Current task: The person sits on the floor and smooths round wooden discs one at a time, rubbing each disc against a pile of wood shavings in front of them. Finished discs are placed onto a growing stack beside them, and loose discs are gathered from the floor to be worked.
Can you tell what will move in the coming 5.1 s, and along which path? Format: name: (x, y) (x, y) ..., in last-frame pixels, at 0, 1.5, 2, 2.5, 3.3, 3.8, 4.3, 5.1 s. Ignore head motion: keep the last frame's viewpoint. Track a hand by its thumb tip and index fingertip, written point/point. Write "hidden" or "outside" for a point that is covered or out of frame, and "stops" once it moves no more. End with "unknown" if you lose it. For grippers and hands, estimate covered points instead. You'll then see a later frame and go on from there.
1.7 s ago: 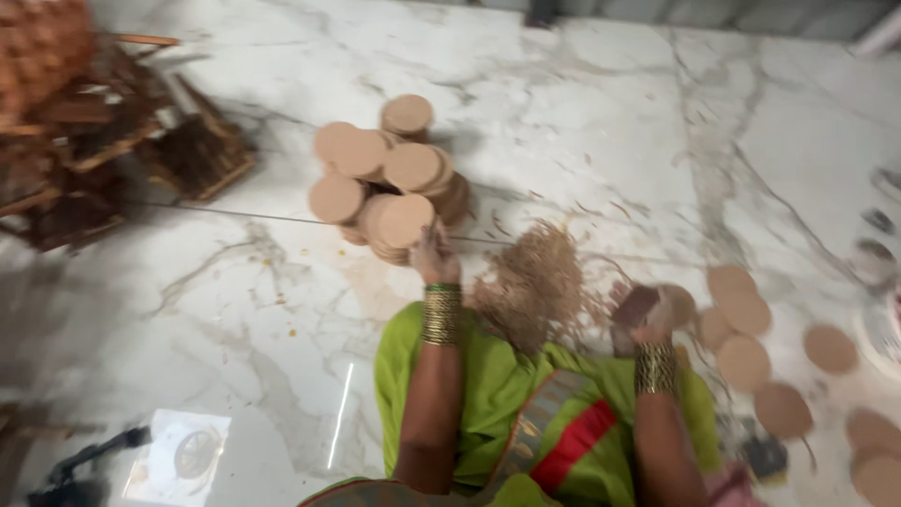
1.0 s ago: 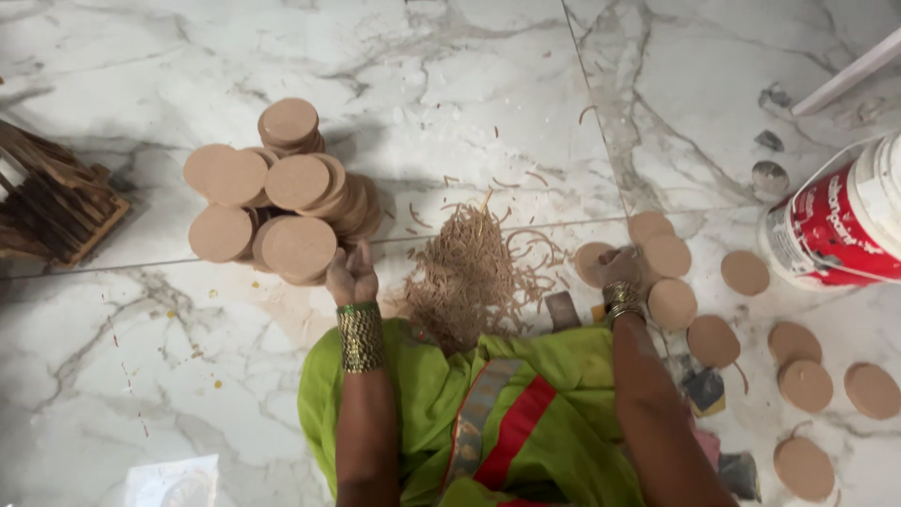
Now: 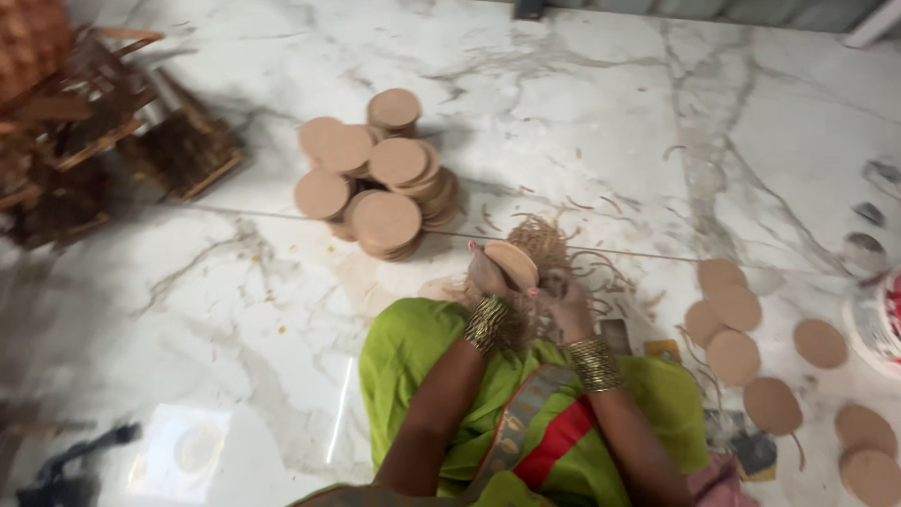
round wooden disc: (511, 263) (530, 268) (525, 264) (531, 271) (531, 273) (552, 257) (533, 236) (541, 285)
dark brown sandpaper piece: (553, 286) (549, 273) (550, 247) hidden hidden (583, 253) (566, 264) (537, 255)
left hand: (494, 233)/(509, 236) (502, 219)/(519, 239) (484, 228)/(508, 248) (499, 226)/(521, 248) (504, 227)/(519, 235) (523, 225)/(529, 218) (516, 231)/(519, 238) (509, 239)/(522, 254)
right hand: (532, 273)/(540, 264) (539, 275)/(550, 262) (534, 244)/(548, 237) (534, 224)/(537, 225) (536, 238)/(527, 240) (567, 237)/(577, 227) (561, 247)/(565, 238) (530, 219)/(518, 242)

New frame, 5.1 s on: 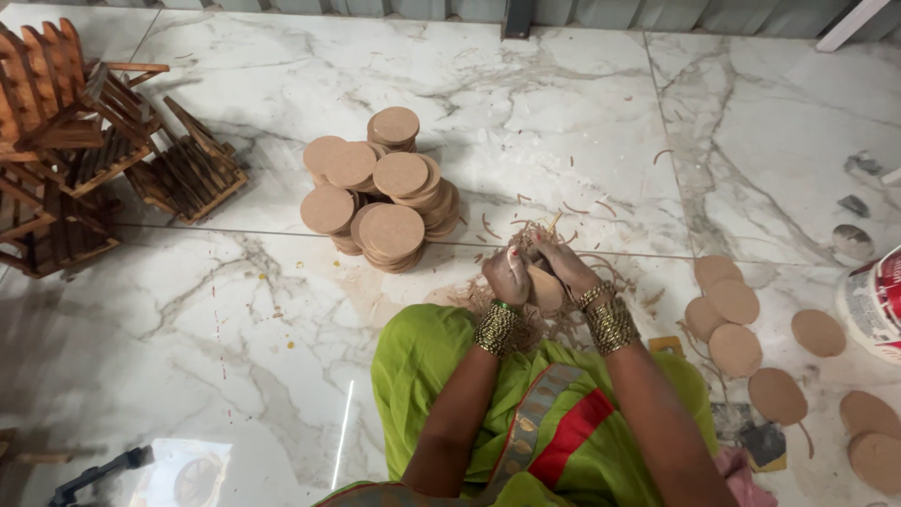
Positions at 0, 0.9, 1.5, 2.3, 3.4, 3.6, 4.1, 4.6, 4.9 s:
round wooden disc: (543, 287) (415, 215) (359, 224) (347, 227) (380, 222) stops
round wooden disc: (732, 301) (732, 301) (732, 301) (732, 298) (568, 255) (522, 270) (526, 283) (528, 258) (529, 269)
dark brown sandpaper piece: (538, 259) (666, 295) (736, 327) hidden (604, 260) (555, 286) (523, 257) (560, 271) (552, 246)
left hand: (510, 244)/(523, 259) (404, 207)/(391, 194) (367, 224)/(311, 231) (353, 226)/(333, 228) (522, 249)/(531, 250) (486, 246)/(505, 249) (486, 242)/(511, 254) (486, 232)/(506, 235) (484, 233)/(506, 247)
right hand: (529, 225)/(518, 248) (666, 248)/(648, 255) (715, 301)/(722, 312) (697, 303)/(743, 305) (585, 261)/(599, 249) (539, 284)/(549, 269) (522, 244)/(509, 265) (535, 271)/(548, 260) (537, 252)/(551, 243)

